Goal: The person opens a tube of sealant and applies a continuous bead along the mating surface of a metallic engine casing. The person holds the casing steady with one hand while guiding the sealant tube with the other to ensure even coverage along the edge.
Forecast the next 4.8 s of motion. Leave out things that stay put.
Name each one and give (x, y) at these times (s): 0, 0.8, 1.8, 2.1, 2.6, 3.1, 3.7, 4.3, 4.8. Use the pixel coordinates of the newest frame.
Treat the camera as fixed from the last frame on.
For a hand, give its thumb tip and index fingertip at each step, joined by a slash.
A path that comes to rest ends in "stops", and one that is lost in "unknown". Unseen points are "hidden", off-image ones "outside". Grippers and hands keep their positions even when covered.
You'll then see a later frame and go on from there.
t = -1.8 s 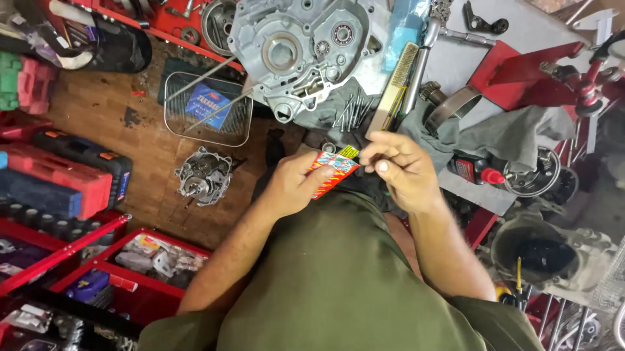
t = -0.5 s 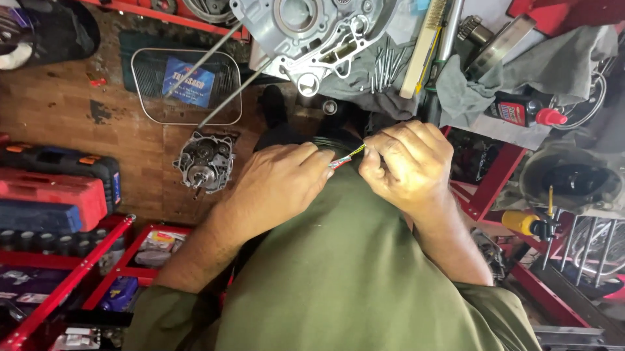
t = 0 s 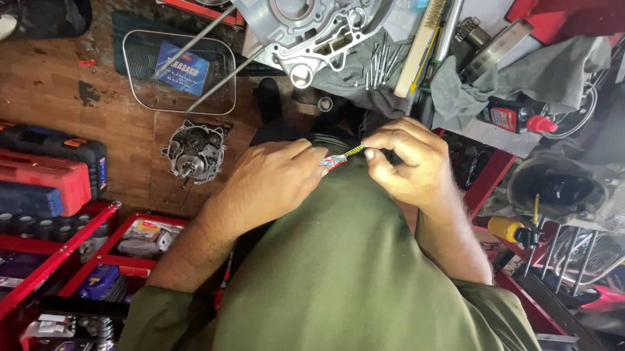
red and white sealant tube: (335, 161) (326, 140) (389, 35) (375, 65) stops
small grey rag: (457, 96) (457, 96) (457, 96) (457, 96) (479, 106) (473, 104) (489, 107) (466, 114) (458, 108)
left hand: (324, 170)/(316, 164) (332, 144)/(330, 135) (420, 71)/(424, 40) (463, 104)/(462, 97) (466, 109)/(477, 109) (458, 122)/(469, 109) (467, 106)/(471, 122) (453, 132)/(454, 114) (356, 100)/(363, 77)
right hand: (370, 145)/(367, 145) (452, 116)/(453, 110) (459, 126)/(458, 117) (471, 133)/(466, 125) (481, 133)/(470, 129) (482, 136)/(473, 127) (487, 138)/(487, 120) (461, 127)/(470, 127) (464, 127)/(479, 124)

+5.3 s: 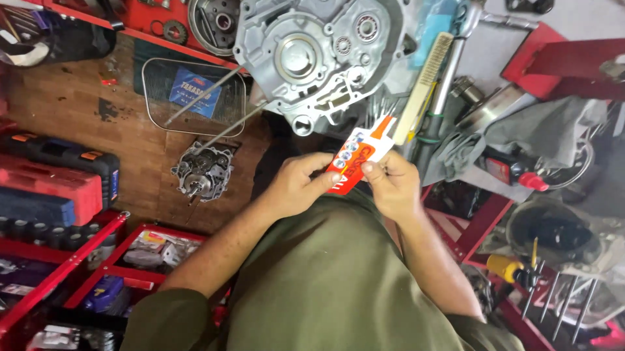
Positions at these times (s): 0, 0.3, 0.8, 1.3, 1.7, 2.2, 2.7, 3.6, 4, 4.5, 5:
red and white sealant tube: (355, 161) (328, 151) (319, 155) (337, 171) (343, 174) (345, 182) (344, 192) (317, 181) (236, 152) (211, 135) (204, 120)
left hand: (340, 174)/(345, 163) (309, 158)/(308, 159) (308, 155)/(294, 166) (333, 166)/(333, 170) (335, 175)/(337, 176) (334, 186)/(337, 180) (332, 194)/(331, 194) (310, 181)/(311, 184) (236, 147)/(238, 157) (210, 136)/(219, 144) (201, 123)/(219, 127)
right hand: (364, 160)/(365, 170) (333, 160)/(333, 155) (328, 157)/(338, 160) (343, 171)/(347, 175) (343, 178)/(350, 179) (354, 190)/(369, 162) (354, 207)/(358, 174) (342, 205)/(338, 173) (276, 104)/(277, 73) (237, 87)/(249, 52) (247, 105)/(257, 50)

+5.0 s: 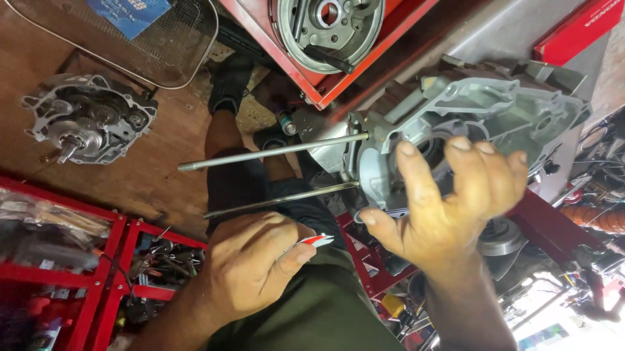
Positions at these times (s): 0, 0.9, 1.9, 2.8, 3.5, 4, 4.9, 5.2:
red and white sealant tube: (311, 242) (315, 231) (312, 227) (312, 226) (311, 225) (314, 224) (310, 225) (308, 224)
left hand: (307, 249)/(309, 238) (310, 235)/(305, 232) (310, 231)/(307, 228) (311, 229)/(310, 227) (309, 228)/(308, 225) (311, 229)/(312, 223) (307, 229)/(312, 222) (304, 229)/(307, 223)
right hand: (365, 221)/(404, 145) (351, 224)/(391, 149) (350, 226)/(394, 151) (348, 242)/(387, 151) (360, 223)/(417, 133) (355, 217)/(412, 142) (345, 216)/(398, 142) (354, 213)/(398, 152)

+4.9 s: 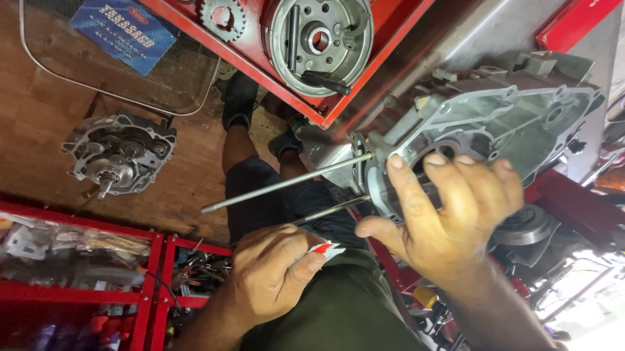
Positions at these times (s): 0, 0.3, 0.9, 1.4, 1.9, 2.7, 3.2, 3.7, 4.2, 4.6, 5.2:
red and white sealant tube: (322, 251) (320, 250) (321, 249) (322, 250) (321, 248) (344, 226) (392, 223) (360, 203) (340, 198) stops
left hand: (319, 257)/(324, 245) (316, 257)/(319, 247) (318, 256)/(318, 250) (318, 255)/(314, 251) (318, 252)/(317, 251) (341, 229)/(341, 222) (390, 226)/(368, 229) (359, 205)/(348, 198) (340, 197)/(332, 196) (337, 200)/(328, 198) (334, 198)/(327, 195)
right hand: (354, 238)/(398, 160) (363, 232)/(399, 169) (365, 235)/(400, 163) (357, 245)/(389, 174) (376, 229)/(418, 135) (409, 238)/(425, 180) (409, 248)/(398, 214) (418, 178)/(431, 144) (413, 162)/(421, 131) (409, 167)/(423, 135) (408, 174)/(408, 151)

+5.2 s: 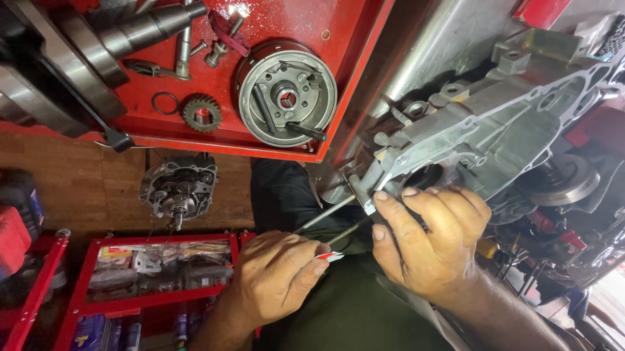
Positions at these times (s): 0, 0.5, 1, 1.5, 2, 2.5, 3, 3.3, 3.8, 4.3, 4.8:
red and white sealant tube: (326, 256) (325, 257) (321, 257) (317, 256) (316, 254) (317, 252) (318, 252) (317, 253) stops
left hand: (322, 262)/(321, 252) (320, 261)/(320, 252) (314, 261)/(315, 251) (312, 260)/(312, 249) (310, 259)/(312, 247) (312, 256)/(313, 244) (313, 255)/(313, 245) (312, 255)/(312, 244) (311, 256)/(309, 244) stops
right hand: (380, 229)/(380, 199) (390, 228)/(394, 195) (388, 233)/(408, 182) (397, 224)/(406, 173) (412, 207)/(413, 165) (408, 223)/(415, 174) (405, 236)/(414, 182) (414, 219)/(421, 167) (415, 209)/(423, 164) (426, 201)/(434, 153) (431, 196)/(447, 146)

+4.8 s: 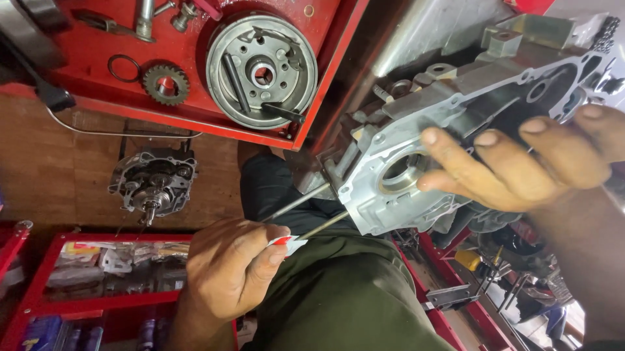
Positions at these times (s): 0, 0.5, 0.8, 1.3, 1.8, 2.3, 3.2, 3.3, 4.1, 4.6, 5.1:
red and white sealant tube: (283, 242) (298, 240) (345, 251) (374, 267) (315, 245) (309, 242) (306, 242) (306, 242) (306, 243) (347, 253) (379, 254)
left hand: (279, 245)/(278, 231) (293, 242)/(295, 222) (341, 254)/(338, 247) (374, 268)/(354, 277) (312, 250)/(307, 243) (305, 249)/(302, 240) (303, 248)/(302, 236) (303, 250)/(303, 237) (305, 248)/(302, 235) (348, 252)/(341, 249) (368, 253)/(357, 270)
right hand: (416, 189)/(435, 133) (416, 189)/(432, 130) (424, 244)/(439, 199) (412, 289)/(384, 255) (423, 217)/(431, 140) (426, 201)/(432, 125) (443, 196)/(450, 117) (442, 194)/(438, 125) (453, 190)/(451, 122) (434, 240)/(428, 191) (422, 279)/(386, 244)

